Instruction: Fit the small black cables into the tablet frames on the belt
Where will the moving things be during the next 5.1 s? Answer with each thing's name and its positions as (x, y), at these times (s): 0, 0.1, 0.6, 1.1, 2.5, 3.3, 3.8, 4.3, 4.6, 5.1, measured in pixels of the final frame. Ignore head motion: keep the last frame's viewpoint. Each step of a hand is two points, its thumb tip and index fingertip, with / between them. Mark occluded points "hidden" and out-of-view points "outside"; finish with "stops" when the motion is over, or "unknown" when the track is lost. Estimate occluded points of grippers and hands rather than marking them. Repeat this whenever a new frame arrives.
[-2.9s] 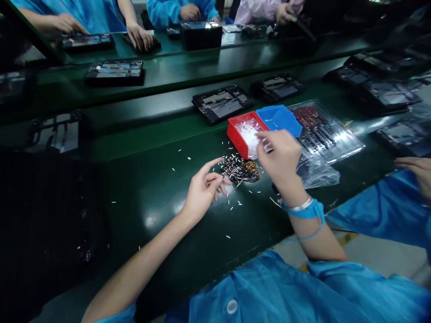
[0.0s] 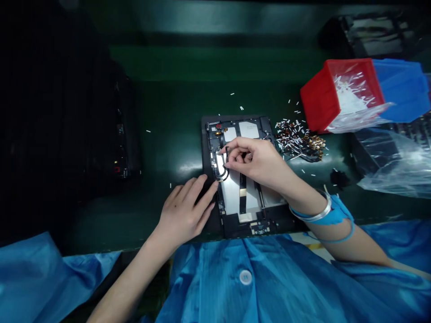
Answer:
black tablet frame: (244, 175) (244, 175) (247, 170) (242, 169) (256, 172) (223, 66) (214, 23) (262, 29) stops
small black cable: (224, 173) (224, 173) (225, 169) (224, 169) hidden (201, 49) hidden hidden hidden hidden
small black cable: hidden hidden hidden hidden hidden (306, 152) (314, 179) (308, 191) stops
left hand: (209, 200)/(216, 183) (209, 198)/(216, 183) (221, 199)/(224, 178) (221, 197)/(224, 177) (223, 186)/(233, 163) (197, 85)/(191, 70) (196, 63)/(188, 27) (299, 206)/(307, 195) (294, 211)/(301, 198) (310, 226)/(319, 215)
right hand: (225, 163)/(223, 156) (224, 162)/(225, 158) (227, 156)/(227, 157) (225, 155)/(226, 157) (284, 167)/(287, 166) (318, 150)/(305, 155) (325, 180)/(310, 181) (316, 195)/(304, 192) (356, 194)/(352, 192) (360, 194)/(355, 194)

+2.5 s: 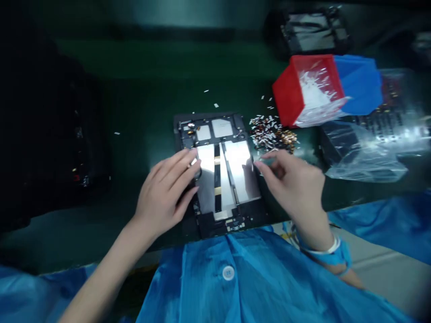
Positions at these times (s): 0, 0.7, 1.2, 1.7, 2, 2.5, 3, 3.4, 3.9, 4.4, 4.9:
black tablet frame: (219, 172) (190, 63) (182, 16) outside stops
small black cable: hidden (277, 147) (283, 173) (280, 184) (283, 187) (280, 186) (285, 182) (284, 184) (290, 185) (267, 185) (279, 179)
left hand: (194, 187)/(202, 163) (164, 84)/(156, 68) (165, 59)/(151, 21) (271, 200)/(279, 189) (268, 205)/(274, 192) (282, 218)/(291, 206) (282, 218)/(285, 197) (283, 216)/(287, 197) (283, 196)/(295, 191) (264, 180)/(265, 176) (284, 186)/(277, 196)
right hand: (254, 164)/(259, 162) (287, 145)/(277, 150) (292, 173)/(280, 175) (287, 188)/(276, 185) (321, 184)/(317, 182) (326, 183)/(322, 184) (300, 181)/(296, 182) (296, 184)/(286, 183) (303, 187)/(294, 187) (286, 184)/(284, 194) (286, 187)/(279, 187)

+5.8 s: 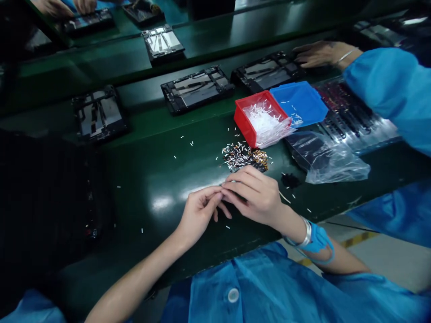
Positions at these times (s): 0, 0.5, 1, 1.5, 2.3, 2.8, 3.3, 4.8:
black tablet frame: (197, 89) (197, 89) (194, 85) (190, 106) (196, 216) (198, 210) (198, 208) (191, 207)
small black cable: (222, 187) (229, 185) (238, 162) (253, 161) (173, 203) (177, 210) (179, 206) (180, 196)
left hand: (229, 192)/(233, 193) (230, 196)/(236, 196) (166, 84)/(165, 89) (173, 123)/(171, 129) (164, 253)/(172, 241) (163, 237)/(174, 215) (174, 235)/(180, 214) (182, 225)/(186, 210)
right hand: (229, 183)/(225, 186) (237, 174)/(227, 177) (256, 158)/(242, 155) (257, 156)/(251, 157) (174, 207)/(176, 201) (178, 206)/(179, 206) (178, 201)/(183, 202) (181, 187)/(181, 188)

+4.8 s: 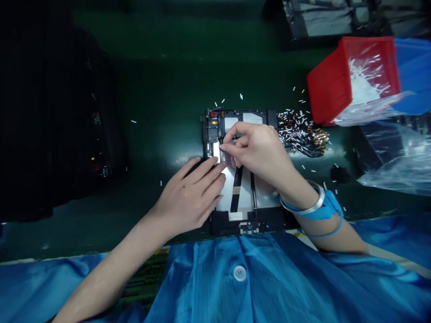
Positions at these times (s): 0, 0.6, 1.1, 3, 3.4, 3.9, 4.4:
black tablet frame: (244, 172) (249, 179) outside outside stops
black tablet frame: (327, 18) (327, 18) (327, 18) (327, 18) (213, 181) (240, 174) (240, 174)
small black cable: (222, 154) (215, 158) outside hidden hidden hidden hidden
small black cable: hidden hidden hidden (318, 148) (314, 179) stops
left hand: (223, 191)/(226, 174) (228, 232)/(205, 188) (137, 12)/(126, 1) (273, 258)/(283, 245) (268, 145)/(275, 122) (309, 220)/(311, 198) (311, 220)/(310, 199)
right hand: (223, 144)/(224, 145) (278, 185)/(272, 168) (296, 171)/(286, 159) (326, 148)/(316, 153) (335, 181)/(323, 183) (363, 190)/(357, 189) (353, 186)/(351, 192)

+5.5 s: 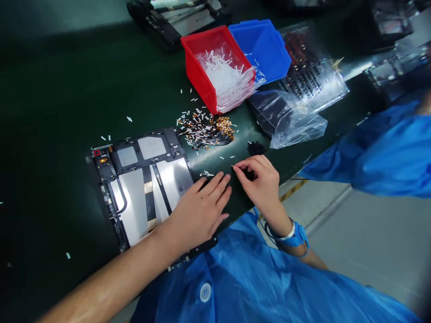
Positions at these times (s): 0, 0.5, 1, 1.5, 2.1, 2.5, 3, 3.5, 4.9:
small black cable: (226, 174) (224, 173) (227, 174) (219, 175) (207, 173) (205, 176) (193, 171) (178, 160) (109, 245)
left hand: (229, 212)/(230, 188) (228, 212)/(230, 188) (228, 211)/(230, 187) (204, 187)/(219, 179) (182, 169)/(192, 156) (207, 187)/(201, 195) (191, 177)/(202, 177) (182, 162)/(191, 168) (65, 251)/(69, 226)
right hand: (236, 165)/(234, 170) (234, 165)/(231, 168) (241, 172)/(231, 169) (223, 179)/(225, 180) (218, 178)/(219, 184) (209, 184)/(217, 188) (196, 169)/(192, 173) (184, 157)/(177, 164) (101, 236)/(106, 223)

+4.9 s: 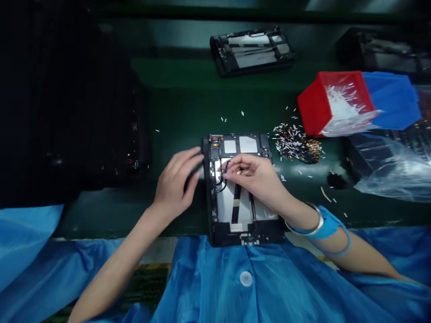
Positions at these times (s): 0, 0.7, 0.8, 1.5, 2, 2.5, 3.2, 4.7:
black tablet frame: (242, 188) (241, 187) (240, 187) (240, 186) (240, 186) (241, 185) (300, 50) outside
small black cable: (222, 184) (220, 182) (220, 182) (221, 176) (222, 170) (222, 158) (253, 33) hidden
left hand: (199, 173)/(207, 159) (193, 201)/(211, 191) (193, 201)/(211, 191) (214, 209)/(220, 189) (218, 210)/(223, 192) (224, 191)/(227, 177) (247, 97)/(225, 54) unknown
right hand: (222, 175)/(225, 169) (221, 169)/(222, 170) (220, 168)/(222, 171) (222, 160)/(224, 159) (221, 160)/(223, 161) (232, 154)/(229, 147) (307, 151)/(296, 138) (290, 170)/(274, 173)

